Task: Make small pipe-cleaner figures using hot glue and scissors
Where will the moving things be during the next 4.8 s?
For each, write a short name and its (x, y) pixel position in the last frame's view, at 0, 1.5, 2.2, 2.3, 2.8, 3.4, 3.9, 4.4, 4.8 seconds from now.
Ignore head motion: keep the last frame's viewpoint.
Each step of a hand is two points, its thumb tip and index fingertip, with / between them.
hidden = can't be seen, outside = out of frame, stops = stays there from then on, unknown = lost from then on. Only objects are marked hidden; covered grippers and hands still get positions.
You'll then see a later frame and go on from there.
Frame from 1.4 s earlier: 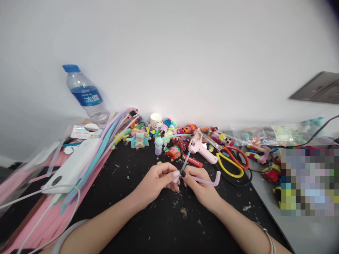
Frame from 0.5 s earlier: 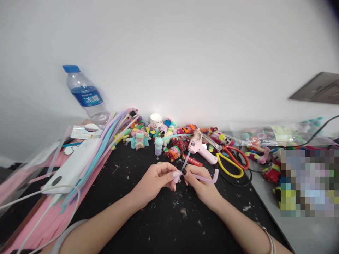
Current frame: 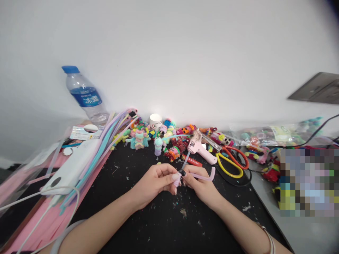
lilac pipe cleaner: (190, 175) (189, 172) (162, 143) (158, 144) (161, 143) (171, 147) stops
pink hot glue gun: (199, 147) (199, 147) (199, 147) (199, 147) (203, 144) (198, 160) (197, 161) stops
left hand: (180, 175)/(179, 179) (176, 170)/(176, 169) (167, 158)/(168, 156) (166, 157)/(167, 154) (167, 158)/(168, 157) stops
right hand: (181, 172)/(185, 185) (185, 170)/(186, 183) (193, 166)/(190, 163) (201, 157)/(198, 151) (206, 154)/(207, 141) (194, 166)/(190, 163) (193, 168)/(192, 169) stops

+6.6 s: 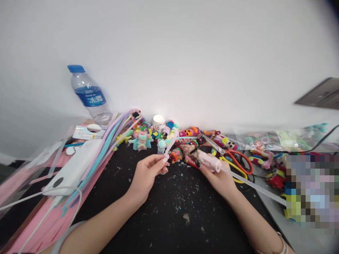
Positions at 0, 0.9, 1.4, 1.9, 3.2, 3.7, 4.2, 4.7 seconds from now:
lilac pipe cleaner: (169, 147) (191, 173) (194, 179) (193, 178) (197, 185) (197, 184) stops
pink hot glue gun: (206, 159) (204, 153) stops
left hand: (168, 159)/(169, 158) (179, 175)/(180, 176) (181, 178)/(184, 182) (179, 171)/(181, 175) (183, 175)/(185, 181) (184, 176)/(184, 183) stops
right hand: (201, 164)/(200, 163) (193, 178)/(195, 170) (191, 176)/(193, 186) (188, 176)/(190, 184) (187, 180)/(186, 189) (188, 181)/(187, 192) stops

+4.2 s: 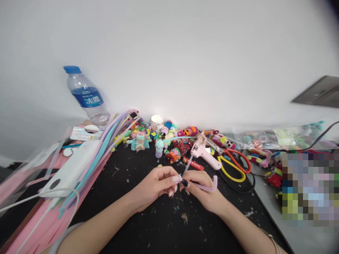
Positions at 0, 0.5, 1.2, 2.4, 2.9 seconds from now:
left hand: (181, 178)/(179, 184) (181, 176)/(179, 182) (181, 176)/(178, 183) (181, 176)/(175, 188) (183, 182)/(175, 197)
right hand: (183, 182)/(183, 193) (184, 181)/(184, 192) (184, 180)/(182, 190) (184, 179)/(180, 173) (184, 185)/(174, 183)

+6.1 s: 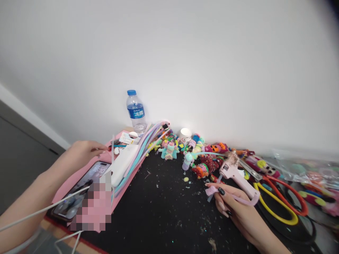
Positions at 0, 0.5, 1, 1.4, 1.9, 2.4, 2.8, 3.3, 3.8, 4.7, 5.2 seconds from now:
lilac pipe cleaner: (229, 195) (230, 195) (228, 194) (233, 191) (233, 192) (231, 192) (227, 196) (223, 198) (224, 197) (224, 196) (222, 199)
right hand: (219, 189)/(208, 185) (219, 188)/(207, 186) (219, 189)/(207, 185) (224, 184)/(212, 181) (224, 183)/(213, 181) (221, 185)/(210, 183) (218, 187)/(206, 183) (216, 191)/(205, 182) (215, 191)/(217, 198) (216, 190)/(217, 198) (213, 192)/(214, 200)

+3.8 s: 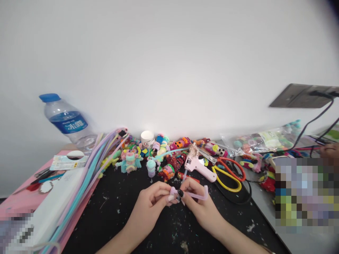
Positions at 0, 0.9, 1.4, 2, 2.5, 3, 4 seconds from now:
lilac pipe cleaner: (187, 194) (187, 193) (186, 196) (185, 199) (184, 197) (185, 200) (167, 173)
left hand: (174, 195)/(176, 193) (175, 197)/(175, 196) (173, 196)/(176, 198) (172, 196)/(176, 198) (170, 195)/(175, 192) (171, 196)/(177, 196) (160, 180)/(161, 175)
right hand: (179, 191)/(182, 197) (179, 190)/(182, 197) (177, 194)/(180, 201) (179, 197)/(181, 205) (179, 196)/(176, 202) (180, 199)/(177, 206) (226, 171)/(222, 162)

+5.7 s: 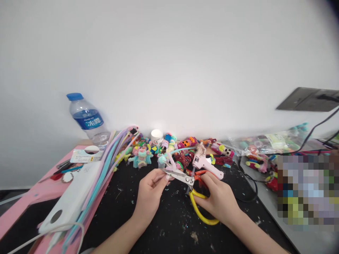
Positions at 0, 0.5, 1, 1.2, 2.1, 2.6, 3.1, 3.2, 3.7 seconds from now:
lilac pipe cleaner: (171, 168) (173, 169) (167, 166) (164, 164) (169, 174) (183, 189) (183, 192) (183, 192) (183, 195)
scissors with red and yellow handles: (193, 183) (192, 184) (189, 182) (184, 179) (220, 152) (220, 157) stops
left hand: (170, 175)/(172, 172) (173, 176)/(173, 174) (167, 173)/(167, 170) (162, 169)/(163, 166) (170, 176)/(172, 171) (180, 190)/(181, 195) (181, 192)/(183, 200) (182, 192)/(183, 200) (185, 192)/(184, 202)
right hand: (197, 192)/(197, 181) (195, 192)/(196, 183) (190, 190)/(196, 189) (186, 186)/(192, 185) (220, 156)/(223, 150) (198, 178)/(198, 184) (188, 185)/(192, 199) (188, 186)/(191, 199) (187, 188)/(193, 202)

